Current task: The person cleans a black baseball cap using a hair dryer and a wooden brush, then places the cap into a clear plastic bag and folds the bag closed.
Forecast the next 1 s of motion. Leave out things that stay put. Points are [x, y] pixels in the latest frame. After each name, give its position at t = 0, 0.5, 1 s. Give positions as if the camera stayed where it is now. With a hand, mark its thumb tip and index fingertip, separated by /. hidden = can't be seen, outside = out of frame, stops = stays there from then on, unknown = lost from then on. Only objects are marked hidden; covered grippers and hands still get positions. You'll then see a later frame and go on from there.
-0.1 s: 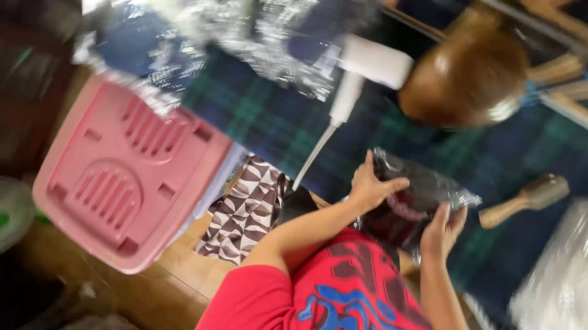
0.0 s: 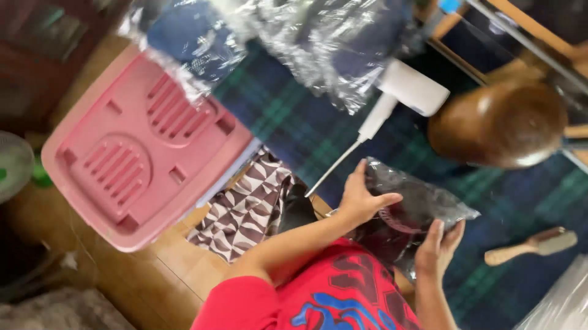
black baseball cap in clear plastic bag: [407, 214] [205, 98] [193, 86]
left hand: [397, 196]/[362, 160] [202, 113]/[149, 114] [197, 95]/[151, 106]
right hand: [439, 222]/[462, 216] [230, 83]/[241, 53] [204, 57]/[209, 28]

